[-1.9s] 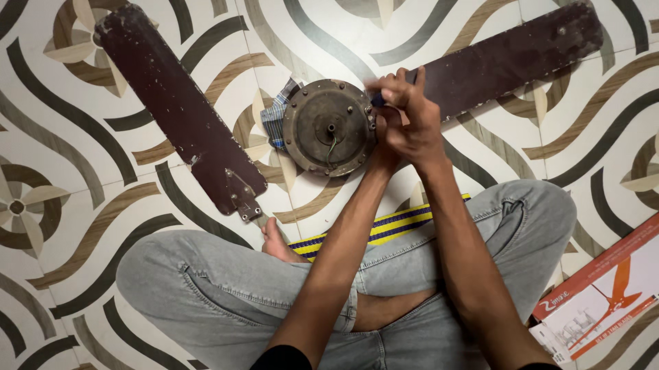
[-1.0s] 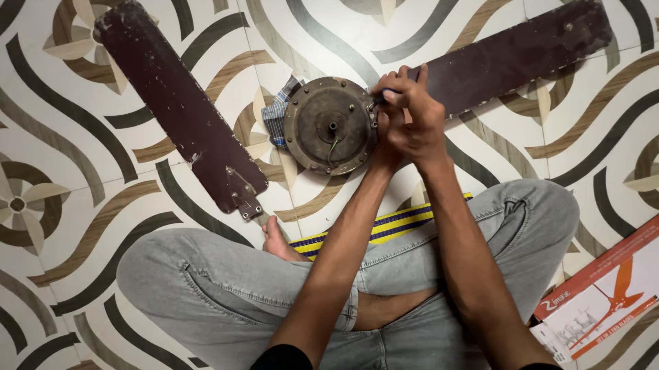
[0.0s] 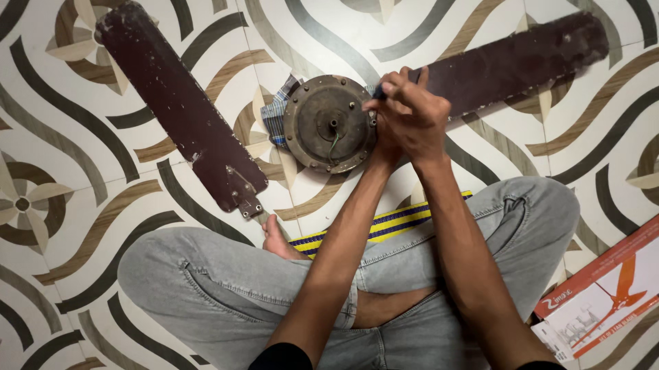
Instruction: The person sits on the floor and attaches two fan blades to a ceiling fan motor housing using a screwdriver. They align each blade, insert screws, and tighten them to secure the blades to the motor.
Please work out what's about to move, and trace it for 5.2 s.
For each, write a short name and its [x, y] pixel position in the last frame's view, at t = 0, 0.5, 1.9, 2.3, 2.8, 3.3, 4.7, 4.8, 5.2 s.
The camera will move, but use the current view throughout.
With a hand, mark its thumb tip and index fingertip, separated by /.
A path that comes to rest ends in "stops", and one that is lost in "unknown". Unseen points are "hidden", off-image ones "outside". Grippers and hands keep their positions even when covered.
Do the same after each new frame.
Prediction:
blue-handled screwdriver: [379, 92] [379, 94] [380, 86] [387, 86] [447, 70] [484, 86] [417, 132] [417, 128] [401, 135]
maroon fan blade: [510, 67] [514, 59] [512, 56] [512, 54] [527, 55] [508, 62] stops
small metal screw: [351, 105] [351, 105] [351, 105] [351, 105] [351, 105] hidden [390, 127] [386, 127] [381, 130]
left hand: [425, 101]/[424, 70] [426, 103]/[422, 69] [419, 100]/[415, 70] [423, 100]/[416, 67] [438, 121]/[419, 68] [345, 91]/[341, 71] [381, 136]/[386, 119] [371, 132]/[371, 104] [345, 134]/[345, 116]
right hand: [368, 101]/[389, 84] [374, 101]/[391, 88] [385, 90]/[387, 81] [377, 90]/[394, 74] [461, 64]/[502, 51] [498, 92]/[514, 84] [392, 128]/[387, 123] [391, 126]/[389, 119] [383, 129]/[385, 119]

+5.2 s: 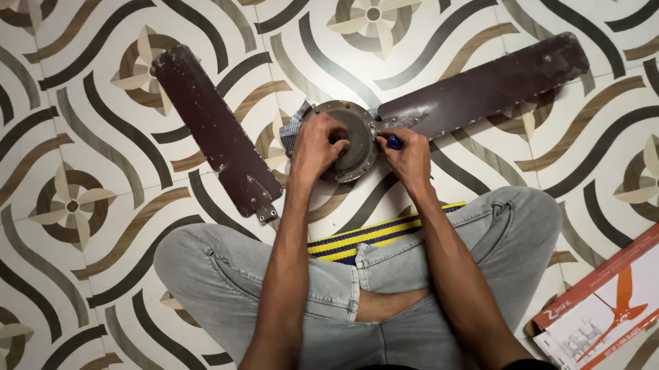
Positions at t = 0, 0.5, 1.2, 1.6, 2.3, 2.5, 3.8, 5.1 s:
blue-handled screwdriver: [394, 143] [391, 142] [386, 145] [389, 142] [387, 142] [386, 142] [385, 138] [382, 138]

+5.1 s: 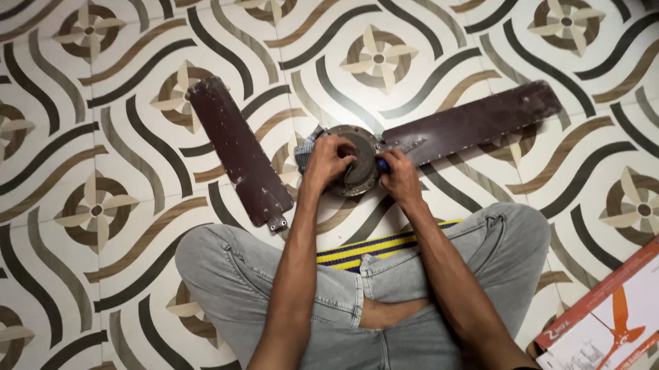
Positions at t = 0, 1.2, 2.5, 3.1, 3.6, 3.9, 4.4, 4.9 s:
blue-handled screwdriver: [383, 165] [386, 167] [386, 166] [389, 164] [390, 166] [394, 164] [446, 146] [399, 161]
left hand: [354, 159]/[353, 146] [354, 160]/[354, 146] [357, 160]/[355, 147] [357, 161]/[355, 148] [356, 161]/[355, 148] [358, 164]/[357, 149] [384, 164]/[383, 151] [382, 166]/[380, 151]
right hand: [384, 171]/[378, 156] [382, 169]/[381, 156] [386, 166]/[377, 153] [377, 160]/[380, 157] [382, 163]/[381, 155] [385, 164]/[384, 154] [439, 141]/[453, 126] [386, 161]/[387, 153]

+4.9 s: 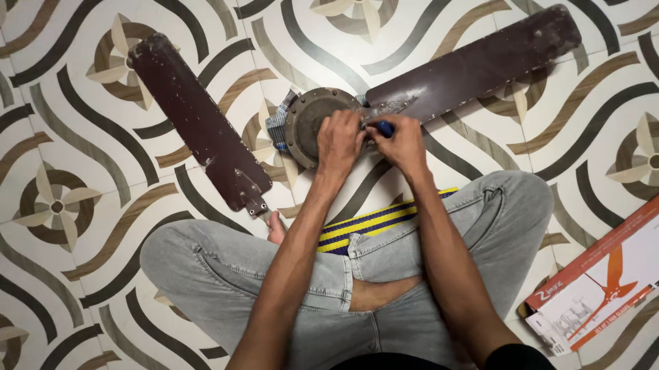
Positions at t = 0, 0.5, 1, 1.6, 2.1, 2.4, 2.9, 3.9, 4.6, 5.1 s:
left hand: [364, 134]/[362, 116] [337, 130]/[330, 119] [338, 130]/[332, 122] [331, 137]/[332, 125] [317, 130]/[335, 119] [326, 134]/[330, 123] [332, 136]/[324, 128] [338, 134]/[333, 116] stops

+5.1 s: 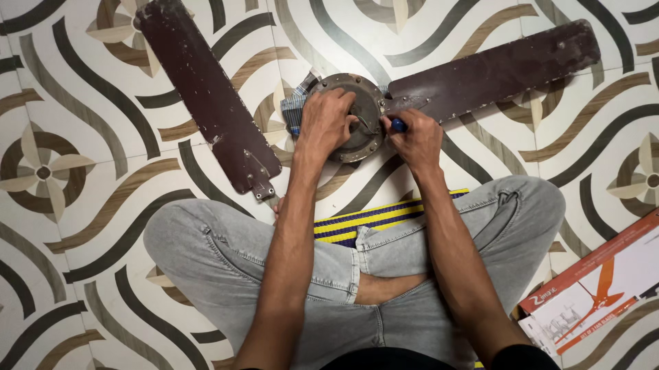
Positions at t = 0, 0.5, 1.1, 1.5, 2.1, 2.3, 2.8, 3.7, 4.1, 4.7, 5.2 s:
blue-handled screwdriver: [397, 125] [395, 130] [412, 126] [404, 127] [396, 131] stops
left hand: [356, 120]/[351, 103] [355, 120]/[349, 108] [356, 121]/[347, 110] [356, 121]/[347, 110] stops
right hand: [382, 120]/[389, 114] [385, 120]/[389, 114] [396, 119]/[399, 109] [388, 121]/[391, 111] [384, 122]/[391, 119] [386, 124]/[389, 117] [392, 132]/[386, 114] [399, 138]/[381, 117] [390, 130]/[383, 115] [385, 126]/[387, 117] [385, 128]/[388, 119]

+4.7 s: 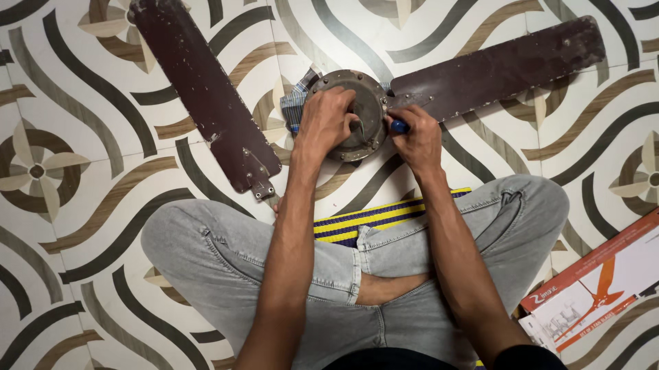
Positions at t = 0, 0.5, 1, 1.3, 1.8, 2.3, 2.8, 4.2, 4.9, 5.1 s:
blue-handled screwdriver: [398, 126] [398, 126] [397, 127] [395, 126] [431, 128] [436, 135] [432, 136] [415, 130] [397, 139] [428, 103]
small metal screw: hidden hidden hidden hidden [395, 112] [398, 111] [395, 110] [386, 127] [378, 141] hidden
left hand: [356, 117]/[348, 106] [354, 118]/[346, 107] [353, 118]/[347, 106] [353, 118]/[347, 104] [386, 120]/[386, 104] [391, 115]/[395, 103] [388, 115]/[392, 103] [369, 131]/[363, 100] [375, 145]/[373, 138] [369, 126]/[369, 120]
right hand: [387, 119]/[389, 109] [386, 120]/[390, 112] [384, 121]/[389, 111] [388, 120]/[387, 109] [402, 120]/[400, 108] [401, 120]/[405, 105] [399, 120]/[404, 102] [392, 132]/[392, 129] [382, 141]/[377, 141] [419, 108]/[420, 94]

